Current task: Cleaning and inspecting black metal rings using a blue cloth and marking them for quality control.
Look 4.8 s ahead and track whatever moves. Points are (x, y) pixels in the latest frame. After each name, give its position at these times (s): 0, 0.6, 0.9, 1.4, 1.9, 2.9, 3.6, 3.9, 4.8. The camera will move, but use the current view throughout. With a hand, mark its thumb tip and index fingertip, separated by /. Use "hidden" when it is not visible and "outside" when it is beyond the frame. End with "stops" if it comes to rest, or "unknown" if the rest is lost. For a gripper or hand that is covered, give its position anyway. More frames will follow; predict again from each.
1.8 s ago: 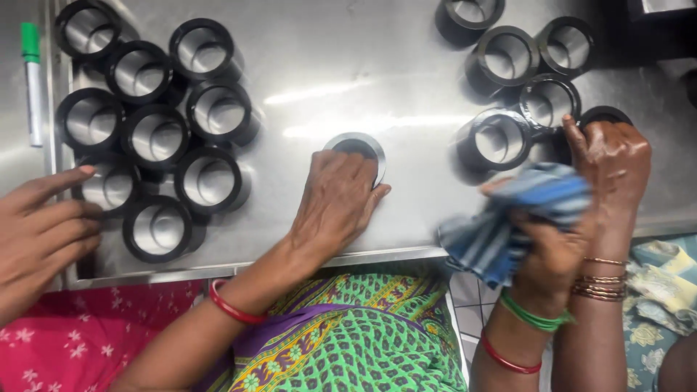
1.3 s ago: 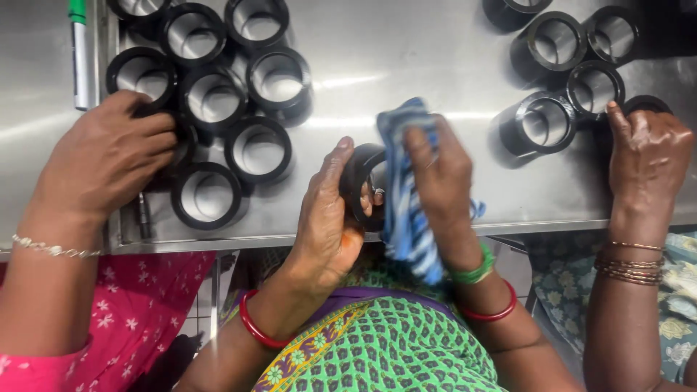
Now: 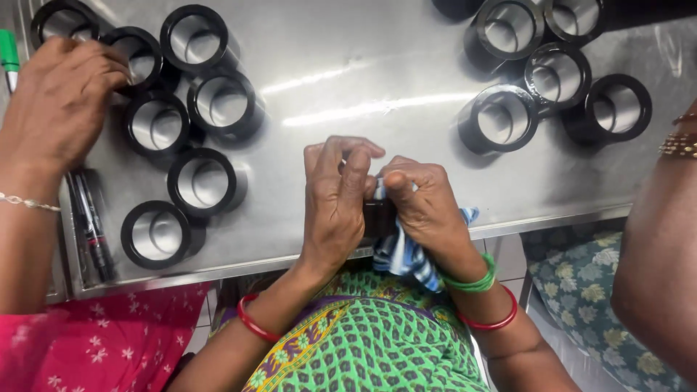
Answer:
blue striped cloth: (408, 248) (396, 206) (466, 185) (587, 210) (648, 206) (543, 166) (465, 143) (470, 140) (527, 140)
black metal ring: (376, 212) (357, 193) (343, 177) (321, 140) (296, 117) stops
black metal ring: (457, 5) (457, 5) (457, 5) (457, 5) (457, 5) (419, 79) (396, 127) stops
black metal ring: (506, 32) (506, 32) (506, 32) (506, 32) (673, 56) (452, 128) (453, 156) stops
black metal ring: (574, 15) (574, 15) (574, 15) (574, 15) (574, 15) (511, 54) (482, 79) stops
black metal ring: (555, 76) (555, 76) (555, 76) (555, 76) (555, 76) (556, 112) (517, 121) stops
left hand: (362, 147)/(379, 151) (354, 167)/(362, 153) (381, 201)/(368, 149) (353, 158)/(339, 115) (647, 133)/(669, 62) (529, 116)/(507, 80) (399, 105)/(397, 84) (387, 97)/(386, 80) (381, 69)/(381, 66)
right hand: (386, 173)/(384, 192) (369, 197)/(390, 192) (496, 128)/(479, 155) (666, 182)/(633, 208) (694, 177)/outside (544, 179)/(551, 146) (578, 86)/(552, 75) (517, 79)/(522, 57) (548, 109)/(543, 87)

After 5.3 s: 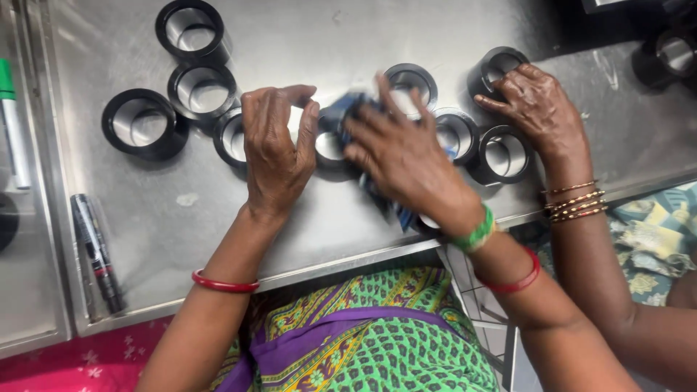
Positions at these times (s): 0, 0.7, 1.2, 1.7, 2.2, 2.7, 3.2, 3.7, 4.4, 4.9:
blue striped cloth: (359, 136) (490, 163) (522, 127) (572, 141) (550, 266) (507, 186) (500, 156) (409, 215) (405, 211) (462, 258)
black metal ring: (240, 138) (294, 130) (411, 147) (411, 147) (411, 147) (411, 147) hidden hidden hidden hidden
left hand: (318, 106)/(312, 101) (306, 137)/(292, 119) (266, 155)/(253, 145) (371, 150)/(366, 128) (343, 162)/(334, 148) (333, 158)/(330, 145) (323, 163)/(322, 150) (335, 180)/(338, 163) (382, 214)/(372, 200) (381, 206)/(366, 188)
right hand: (509, 94)/(495, 85) (545, 140)/(513, 115) (534, 168)/(515, 143) (576, 179)/(561, 143) (573, 234)/(565, 226) (470, 173)/(448, 150) (441, 143)/(420, 122) (381, 243)/(348, 248) (485, 140)/(469, 113) (507, 108)/(486, 104)

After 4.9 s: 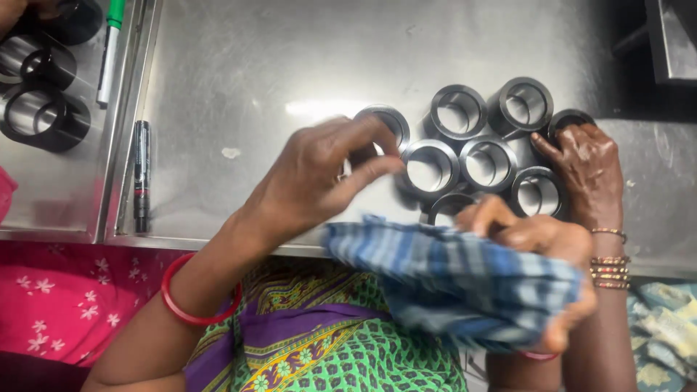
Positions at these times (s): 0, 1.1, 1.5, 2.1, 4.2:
blue striped cloth: (463, 281) (349, 226) (360, 183) (367, 249) (414, 205)
black metal ring: (381, 133) (332, 190) (330, 204) (355, 220) (152, 48)
black metal ring: (428, 170) (428, 170) (428, 170) (428, 170) (347, 196)
left hand: (404, 184)/(396, 162) (275, 161)/(291, 187) (277, 172)/(292, 187) (318, 170)/(342, 179) (359, 176)/(353, 190)
right hand: (562, 148)/(542, 139) (335, 245)/(330, 229) (341, 173)/(343, 164) (376, 178)/(366, 204) (567, 110)/(547, 102)

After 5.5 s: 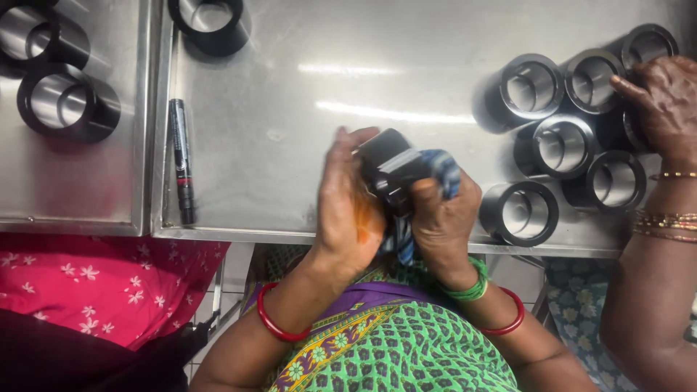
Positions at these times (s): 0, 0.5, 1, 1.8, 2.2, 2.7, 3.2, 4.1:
blue striped cloth: (427, 191) hidden hidden (442, 208) (419, 204) (436, 201) (535, 216) (513, 229)
black metal ring: (390, 169) (343, 137) (253, 21) stops
black metal ring: (522, 213) (522, 213) (524, 204) (432, 235) (410, 230) (400, 186) (391, 211) (222, 93)
left hand: (342, 143)/(373, 141) (376, 146)/(357, 118) (487, 254)/(490, 230) (390, 172)/(403, 179) (384, 161)/(405, 167) (349, 142)/(399, 147) (342, 131)/(423, 178) (319, 120)/(328, 103)

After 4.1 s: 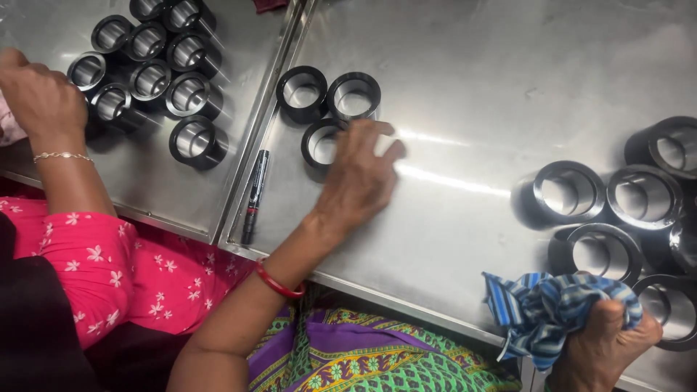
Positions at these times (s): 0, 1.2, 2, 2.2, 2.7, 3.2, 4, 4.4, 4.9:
blue striped cloth: (555, 314) (479, 217) (458, 236) (491, 242) (469, 276) (469, 267) (568, 304) (580, 361) (516, 272)
black metal ring: (565, 194) (447, 247) (408, 237) (435, 253) (450, 252) (436, 205) (341, 155) (287, 148) (287, 148)
black metal ring: (597, 256) (597, 256) (597, 256) (597, 256) (597, 256) (597, 256) (597, 256) (532, 234) (442, 225)
left hand: (388, 164)/(399, 153) (443, 204)/(457, 217) (404, 197)/(426, 223) (418, 194)/(421, 230) (449, 205)/(456, 211) (398, 173)/(424, 176) (404, 171)/(421, 157) (531, 260)/(560, 252) (477, 225)/(468, 231)
right hand: (602, 304)/(575, 300) (482, 198)/(482, 194) (601, 247)/(594, 208) outside outside/(695, 199) outside outside (696, 229)/(688, 209) (692, 212)/(693, 205)

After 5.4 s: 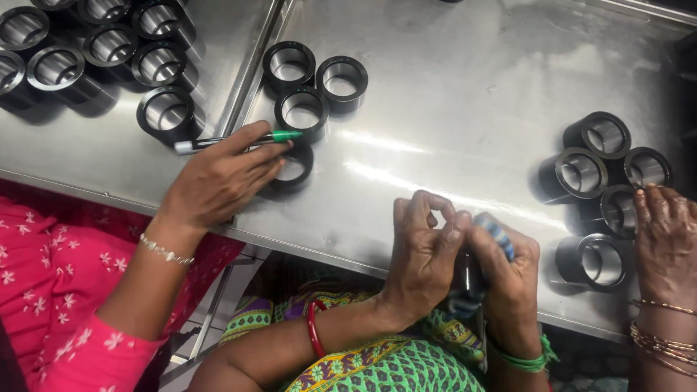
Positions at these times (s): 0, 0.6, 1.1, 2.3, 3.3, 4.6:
blue striped cloth: (481, 261) (457, 249) (446, 235) (501, 255) (497, 248) (511, 251)
black metal ring: (466, 267) (439, 236) (431, 212) (379, 199) (363, 157) (383, 142)
left hand: (466, 219)/(463, 243) (411, 177)/(433, 192) (408, 170)/(442, 172) (408, 217)/(401, 175) (370, 197)/(348, 149) (344, 142)/(314, 124)
right hand: (496, 231)/(466, 235) (518, 194)/(437, 208) (448, 219)/(451, 212) (528, 231)/(520, 255) (497, 216)/(503, 246) (510, 232)/(513, 249)

